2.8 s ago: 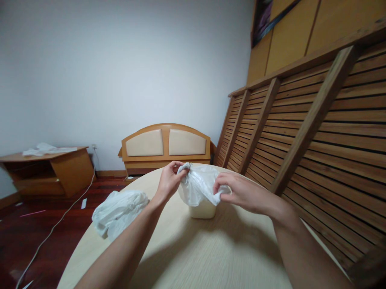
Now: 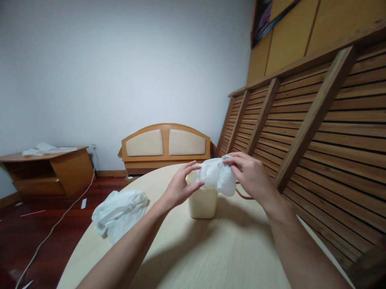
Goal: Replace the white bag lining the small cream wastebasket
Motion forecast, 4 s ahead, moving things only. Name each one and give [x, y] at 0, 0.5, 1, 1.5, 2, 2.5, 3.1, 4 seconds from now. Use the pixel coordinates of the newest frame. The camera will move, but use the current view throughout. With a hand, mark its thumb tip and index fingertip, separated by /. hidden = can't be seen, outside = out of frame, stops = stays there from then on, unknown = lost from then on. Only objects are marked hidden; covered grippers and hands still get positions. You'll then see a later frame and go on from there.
white plastic trash bag: [214, 176] [218, 179] [220, 179] [218, 182] [219, 184] [223, 187] stops
left hand: [203, 183]/[203, 169] [206, 191]/[210, 185] [206, 191]/[208, 193] [207, 191]/[207, 194] [207, 192]/[206, 194] [206, 191]/[204, 192] stops
right hand: [231, 164]/[221, 164] [228, 184]/[232, 185] [246, 175]/[245, 177] [222, 190]/[217, 167] [214, 181]/[210, 174] [221, 190]/[213, 183] [229, 182]/[218, 177] [218, 185]/[216, 183]

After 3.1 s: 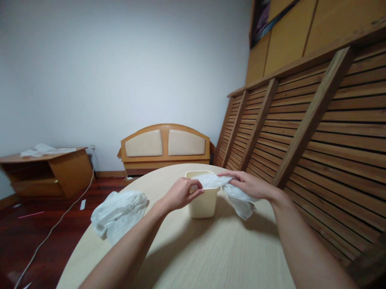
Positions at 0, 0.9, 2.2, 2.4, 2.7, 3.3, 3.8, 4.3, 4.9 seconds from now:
white plastic trash bag: [224, 185] [225, 187] [222, 175] [223, 178] [228, 185] [227, 192] [226, 193] [228, 190] [221, 176]
left hand: [205, 191]/[202, 192] [205, 190]/[202, 192] [202, 192]/[204, 171] [202, 191]/[204, 173] [203, 191]/[206, 180] [205, 191]/[208, 187] [205, 191]/[208, 188] [205, 191]/[207, 180] [203, 191]/[199, 166]
right hand: [228, 182]/[217, 176] [217, 184]/[215, 183] [230, 162]/[225, 159] [230, 165]/[224, 165] [223, 178]/[226, 180] [224, 187]/[220, 179] [216, 182]/[212, 178] [219, 180]/[214, 178] [229, 160]/[228, 157]

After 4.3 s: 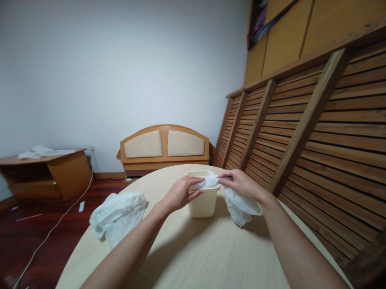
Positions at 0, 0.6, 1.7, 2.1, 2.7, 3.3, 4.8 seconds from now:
white plastic trash bag: [227, 190] [220, 176] [238, 181] [229, 202] [209, 212] [202, 214] [207, 224]
small cream wastebasket: [203, 197] [203, 197] [196, 188] [197, 184] stops
left hand: [204, 191]/[206, 181] [203, 191]/[199, 167] [192, 183]/[197, 182] [190, 181]/[196, 179] [197, 181]/[201, 174] [194, 207]/[199, 206] [194, 216]/[185, 193]
right hand: [218, 180]/[214, 179] [228, 160]/[227, 158] [237, 159]/[236, 157] [221, 178]/[218, 179] [203, 189]/[202, 190] [203, 196]/[202, 195] [197, 244]/[194, 201]

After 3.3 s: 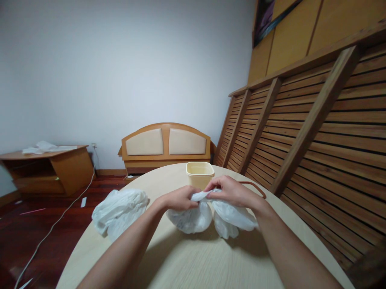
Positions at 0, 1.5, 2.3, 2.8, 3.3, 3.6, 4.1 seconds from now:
white plastic trash bag: [204, 214] [208, 224] [208, 229] [209, 225] [211, 231] stops
left hand: [195, 207]/[201, 206] [195, 216]/[186, 193] [202, 249]/[202, 206] [190, 229]/[195, 207] [202, 247]/[204, 215] [192, 230]/[201, 215] [204, 251]/[203, 212]
right hand: [205, 196]/[203, 195] [197, 244]/[195, 201] [204, 251]/[200, 205] [205, 241]/[201, 200] [207, 257]/[201, 215] [211, 259]/[199, 214] [206, 259]/[198, 218]

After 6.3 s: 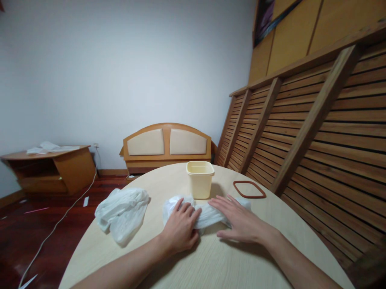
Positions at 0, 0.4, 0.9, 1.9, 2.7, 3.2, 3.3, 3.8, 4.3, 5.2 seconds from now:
white plastic trash bag: [204, 215] [203, 214] [203, 215] [199, 216] [198, 218] [195, 219] [194, 218] [186, 214] [183, 213] [180, 211]
left hand: [198, 233]/[203, 212] [199, 231]/[194, 220] [204, 236]/[201, 205] [192, 231]/[197, 212] [201, 227]/[203, 212] [198, 227]/[198, 214] [201, 232]/[204, 212] [199, 230]/[196, 228] [198, 217]/[191, 222] [200, 207]/[194, 221]
right hand: [222, 233]/[209, 203] [236, 213]/[221, 209] [223, 240]/[213, 200] [240, 214]/[230, 215] [206, 234]/[201, 211] [209, 235]/[203, 223] [209, 235]/[203, 222] [212, 228]/[208, 218] [217, 221]/[218, 222] [213, 220]/[207, 211]

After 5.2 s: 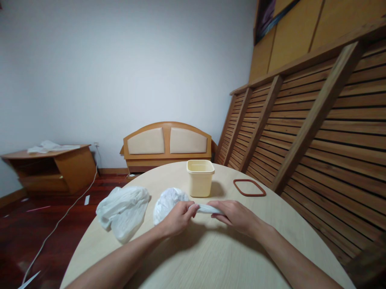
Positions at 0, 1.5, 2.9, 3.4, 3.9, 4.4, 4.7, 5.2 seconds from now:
left hand: [199, 204]/[193, 218] [197, 221]/[207, 215] [199, 215]/[200, 219] [201, 216]/[198, 221] [198, 209]/[197, 215] [197, 213]/[200, 200] [196, 209]/[201, 204] [198, 207]/[201, 202]
right hand: [213, 217]/[206, 208] [206, 223]/[198, 223] [205, 221]/[192, 216] [207, 209]/[202, 210] [204, 215]/[197, 201] [207, 212]/[198, 206] [209, 212]/[201, 203] [205, 204]/[203, 200]

